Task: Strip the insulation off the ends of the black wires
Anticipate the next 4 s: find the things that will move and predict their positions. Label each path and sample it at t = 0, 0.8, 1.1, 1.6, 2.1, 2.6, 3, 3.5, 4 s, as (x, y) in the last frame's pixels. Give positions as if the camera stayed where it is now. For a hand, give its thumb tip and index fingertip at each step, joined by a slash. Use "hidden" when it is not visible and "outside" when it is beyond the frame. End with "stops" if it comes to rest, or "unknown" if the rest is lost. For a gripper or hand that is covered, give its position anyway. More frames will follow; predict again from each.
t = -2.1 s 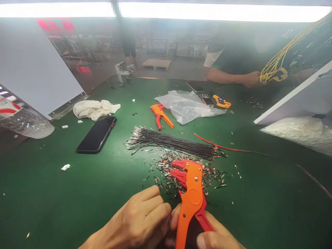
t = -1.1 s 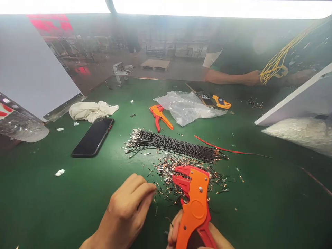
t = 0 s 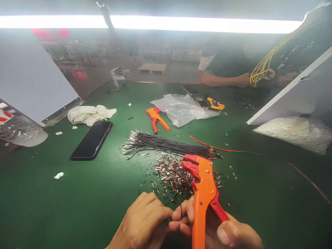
orange and red wire stripper: (205, 188) (196, 195) (199, 189) (201, 191) (193, 192) (186, 216) (186, 214) (188, 207) (185, 210)
twisted black wire: (181, 209) (150, 192) (152, 193) (158, 197) (146, 200) (146, 221) (167, 223) stops
left hand: (171, 222)/(172, 224) (145, 195)/(150, 204) (146, 196)/(152, 203) (152, 200)/(157, 205) (141, 199)/(144, 216) (147, 209)/(145, 233) (159, 222)/outside (156, 220)/(155, 246) (158, 225)/outside
right hand: (227, 246)/(192, 219) outside/(178, 217) outside/(184, 212) outside/(170, 194) outside/(175, 226) outside/(164, 234) outside outside/(164, 247) outside

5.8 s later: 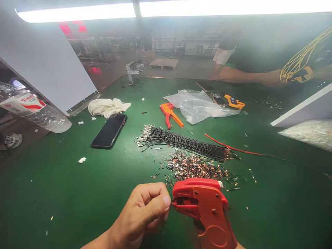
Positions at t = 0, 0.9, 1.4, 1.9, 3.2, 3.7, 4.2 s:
twisted black wire: (172, 202) (172, 192) (170, 187) (170, 187) (172, 199) (170, 192) (170, 189)
left hand: (172, 194)/(157, 215) (172, 185)/(164, 208) (169, 180)/(164, 205) (170, 181)/(161, 201) (172, 193)/(161, 209) (170, 184)/(160, 204) (169, 184)/(159, 200)

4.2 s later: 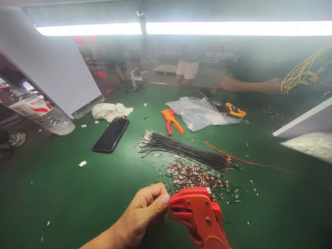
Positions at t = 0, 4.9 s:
orange and red wire stripper: (207, 230) (207, 212)
twisted black wire: (169, 199) (167, 190)
left hand: (168, 194)/(158, 210) (160, 194)/(169, 197)
right hand: (186, 210)/(183, 218) outside/(187, 234)

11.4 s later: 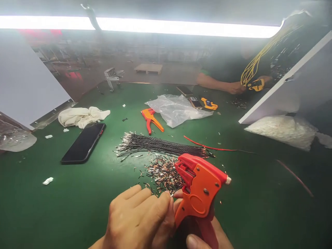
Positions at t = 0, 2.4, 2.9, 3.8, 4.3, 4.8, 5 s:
orange and red wire stripper: hidden hidden (214, 178) (215, 176) (216, 173) (233, 171) (232, 163)
twisted black wire: (173, 196) (172, 202) (146, 155) (144, 153) (147, 153) (151, 151) (151, 151)
left hand: (172, 195)/(165, 214) (165, 202)/(168, 217) (137, 156)/(137, 160) (127, 152)/(129, 154) (130, 152)/(130, 155) (128, 158)/(132, 162) (130, 170)/(134, 178)

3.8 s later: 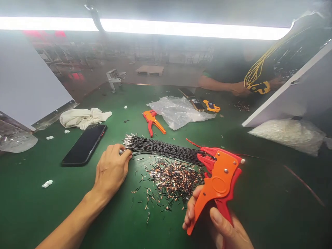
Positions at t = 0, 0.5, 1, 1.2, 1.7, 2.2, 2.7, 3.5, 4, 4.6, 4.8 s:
orange and red wire stripper: (220, 182) (221, 180) (239, 177) (238, 169) (215, 169) (250, 161) (267, 157) (216, 180) (188, 206) (240, 175) (262, 162)
twisted black wire: (145, 156) (148, 155) (152, 155) (152, 155) (152, 155) (152, 155) (152, 155) (152, 155) (152, 155) hidden hidden
thin black wire: hidden hidden hidden hidden hidden (172, 157) (175, 158) (153, 165) (138, 143) (137, 168) (143, 164)
left hand: (127, 154)/(129, 157) (131, 154)/(131, 157) (129, 161)/(133, 166) (131, 174)/(135, 183) (132, 184)/(138, 195) (133, 158)/(141, 158) (137, 162)/(146, 159) (160, 179)/(152, 182) (169, 194)/(165, 191) (147, 168)/(146, 172) (142, 161)/(142, 166)
right hand: (214, 206)/(196, 197) (215, 203)/(196, 192) (224, 196)/(209, 180) (229, 188)/(215, 163) (217, 199)/(192, 168) (242, 183)/(229, 151) (252, 182)/(242, 150) (224, 224)/(189, 181) (171, 174)/(152, 181) (253, 222)/(202, 180) (276, 196)/(231, 163)

